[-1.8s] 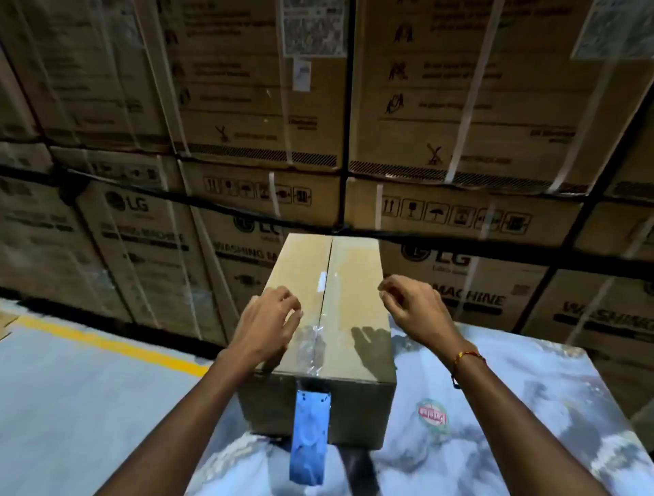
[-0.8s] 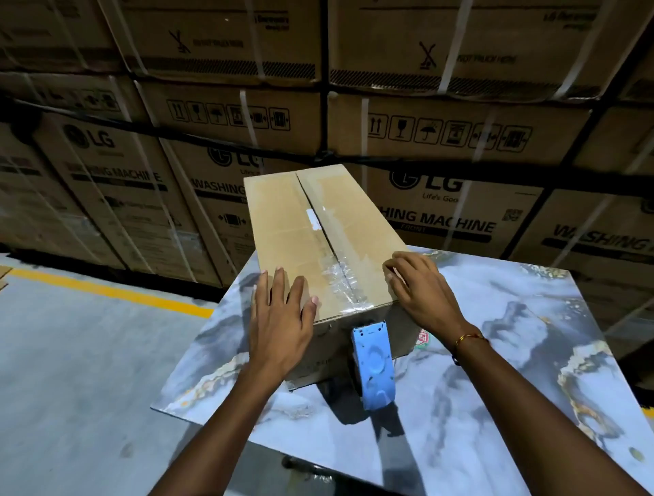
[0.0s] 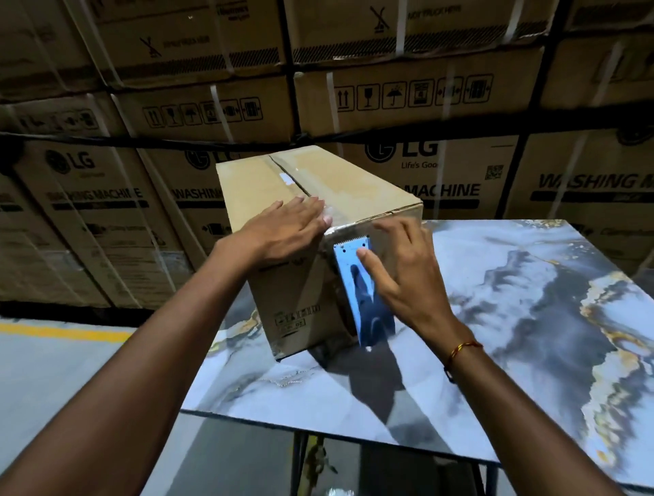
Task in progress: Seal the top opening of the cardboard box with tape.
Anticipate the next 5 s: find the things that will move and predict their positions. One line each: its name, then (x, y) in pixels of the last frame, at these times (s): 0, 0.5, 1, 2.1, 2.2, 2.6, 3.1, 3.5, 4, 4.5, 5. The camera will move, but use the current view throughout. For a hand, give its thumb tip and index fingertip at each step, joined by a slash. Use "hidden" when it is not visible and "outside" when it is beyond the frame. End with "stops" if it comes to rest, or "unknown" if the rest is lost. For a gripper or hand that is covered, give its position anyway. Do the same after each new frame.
small brown cardboard box: (312, 245) (299, 257) (306, 259) (309, 263) stops
blue tape dispenser with tape roll: (364, 292) (349, 298) (368, 345) (400, 361) (403, 365) (409, 376) stops
left hand: (326, 219)/(323, 196) (329, 230)/(321, 202) (333, 234)/(326, 202) (344, 258)/(311, 223) (339, 260)/(308, 222) (323, 268)/(311, 214) (321, 265)/(309, 214) (316, 265)/(308, 214) (318, 272)/(309, 216) (321, 276)/(308, 217) (321, 277)/(308, 217)
right hand: (362, 247)/(375, 226) (351, 292)/(371, 237) (364, 335)/(380, 278) (390, 328)/(404, 333) (390, 332)/(403, 338) (398, 327)/(423, 352) (339, 240)/(334, 273) (329, 243)/(332, 280) (333, 257)/(341, 288) (348, 253)/(367, 259) (334, 239)/(347, 228)

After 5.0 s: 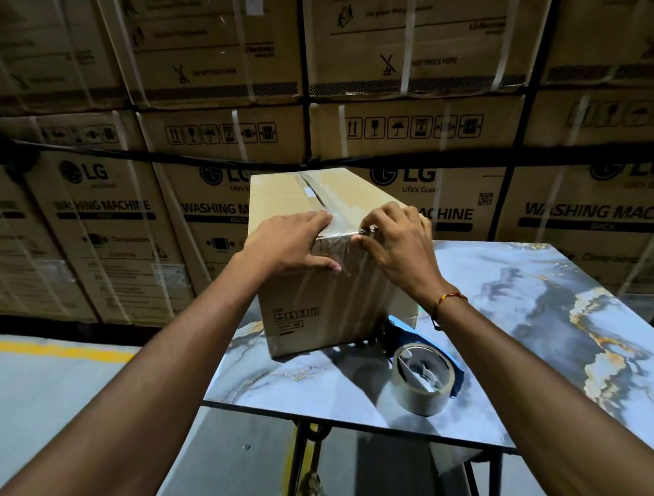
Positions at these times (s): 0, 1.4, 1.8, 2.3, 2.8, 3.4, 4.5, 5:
left hand: (344, 270)/(330, 219) (340, 236)/(334, 221) (350, 218)/(345, 221) (344, 214)/(325, 218) (321, 231)/(305, 220) (337, 250)/(304, 230) (343, 253)/(308, 229) (341, 266)/(309, 226)
right hand: (355, 237)/(366, 229) (361, 238)/(361, 228) (363, 243)/(362, 229) (361, 243)/(363, 232) (345, 242)/(367, 233) (366, 251)/(364, 228) (355, 258)/(364, 229) (345, 264)/(365, 231)

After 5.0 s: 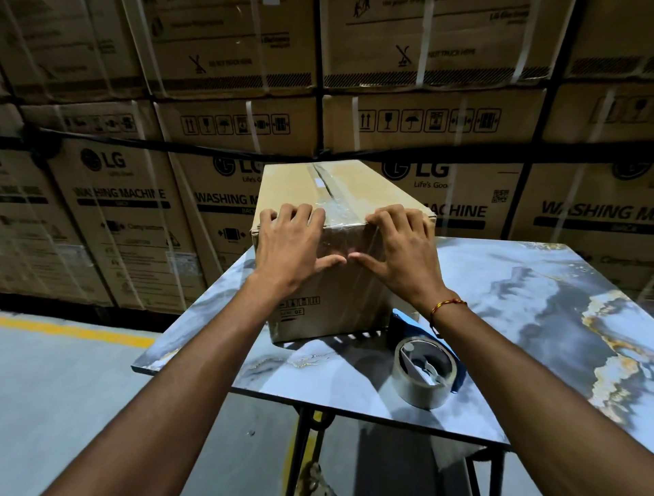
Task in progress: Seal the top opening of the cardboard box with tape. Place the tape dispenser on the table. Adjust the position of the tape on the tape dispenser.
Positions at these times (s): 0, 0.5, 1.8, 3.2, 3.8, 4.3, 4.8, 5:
small brown cardboard box: (340, 251) (340, 251) (297, 244) stops
blue tape dispenser with tape roll: (424, 363) (424, 363) (424, 363) (420, 359) (433, 356) (427, 346) (411, 343) (409, 342)
left hand: (347, 257)/(316, 216) (339, 244)/(319, 215) (251, 220)/(244, 208) (421, 351)/(401, 367) (436, 353)/(435, 325) (403, 350)/(409, 314) (396, 331)/(394, 296) (409, 327)/(395, 296)
right hand: (350, 254)/(372, 223) (368, 246)/(371, 221) (341, 240)/(336, 213) (457, 359)/(457, 361) (472, 379)/(473, 390) (490, 371)/(485, 372) (462, 397)/(445, 371) (448, 390)/(442, 376)

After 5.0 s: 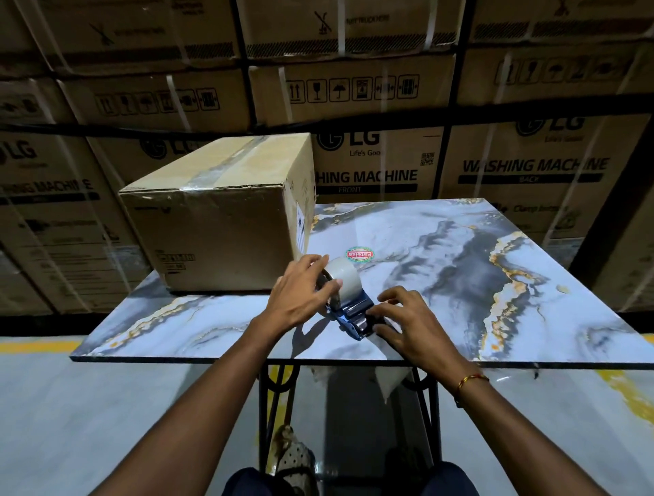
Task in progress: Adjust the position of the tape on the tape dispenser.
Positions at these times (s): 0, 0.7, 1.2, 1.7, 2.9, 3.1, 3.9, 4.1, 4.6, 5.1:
left hand: (337, 279)/(327, 255) (348, 286)/(331, 256) (338, 265)/(329, 254) (340, 261)/(337, 249) (345, 332)/(345, 333) (338, 333)/(338, 335) (339, 326)/(337, 333) (338, 327)/(336, 332) (338, 330)/(342, 316) (334, 332)/(333, 326)
right hand: (375, 328)/(371, 317) (376, 327)/(379, 326) (377, 335)/(384, 338) (372, 330)/(377, 331) (358, 349)/(354, 314) (365, 344)/(361, 303) (363, 322)/(362, 313) (363, 321)/(360, 316) (365, 324)/(364, 327) (365, 325)/(367, 330)

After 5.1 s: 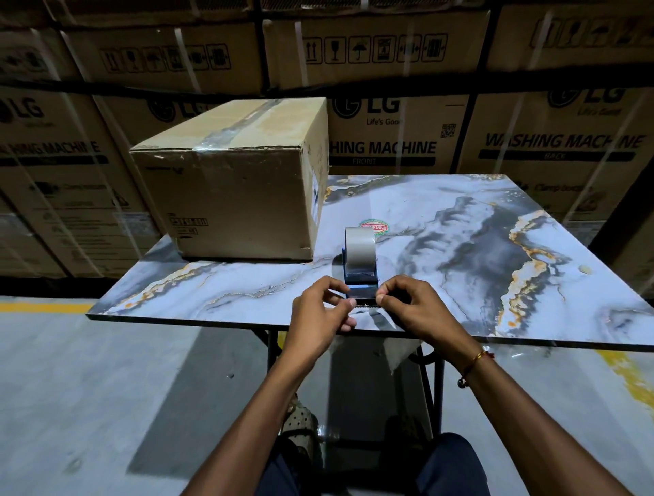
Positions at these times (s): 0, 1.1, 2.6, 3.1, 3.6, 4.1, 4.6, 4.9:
right hand: (379, 297)/(380, 302) (373, 291)/(382, 304) (370, 295)/(388, 290) (372, 294)/(389, 285) (372, 296)/(390, 286) (365, 288)/(382, 284) (372, 295)/(381, 284) (360, 299)/(380, 284)

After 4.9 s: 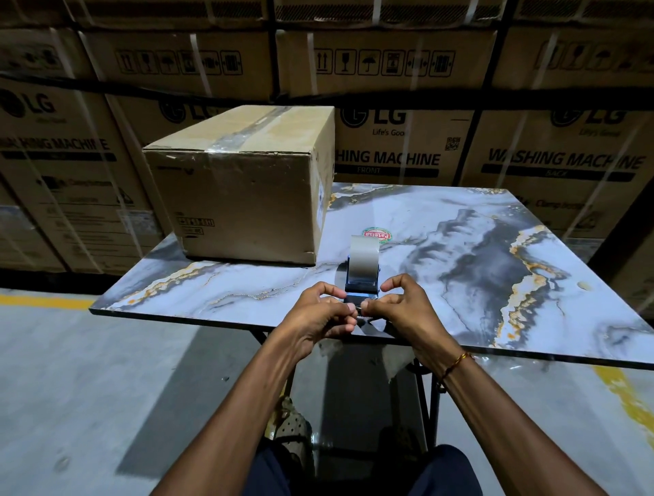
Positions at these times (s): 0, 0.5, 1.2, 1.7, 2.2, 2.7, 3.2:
blue tape dispenser with tape roll: (363, 273) (363, 274) (362, 274) (361, 275) (359, 277) (360, 279) (451, 289)
left hand: (353, 311)/(345, 298) (343, 313)/(347, 302) (343, 306)/(340, 310) (341, 305)/(333, 313) (333, 297)/(330, 301) (343, 281)/(348, 275) (431, 278)/(429, 248)
right hand: (363, 305)/(382, 291) (379, 313)/(383, 295) (378, 310)/(382, 294) (360, 301)/(377, 294) (379, 290)/(383, 290) (364, 277)/(367, 286) (451, 280)/(460, 288)

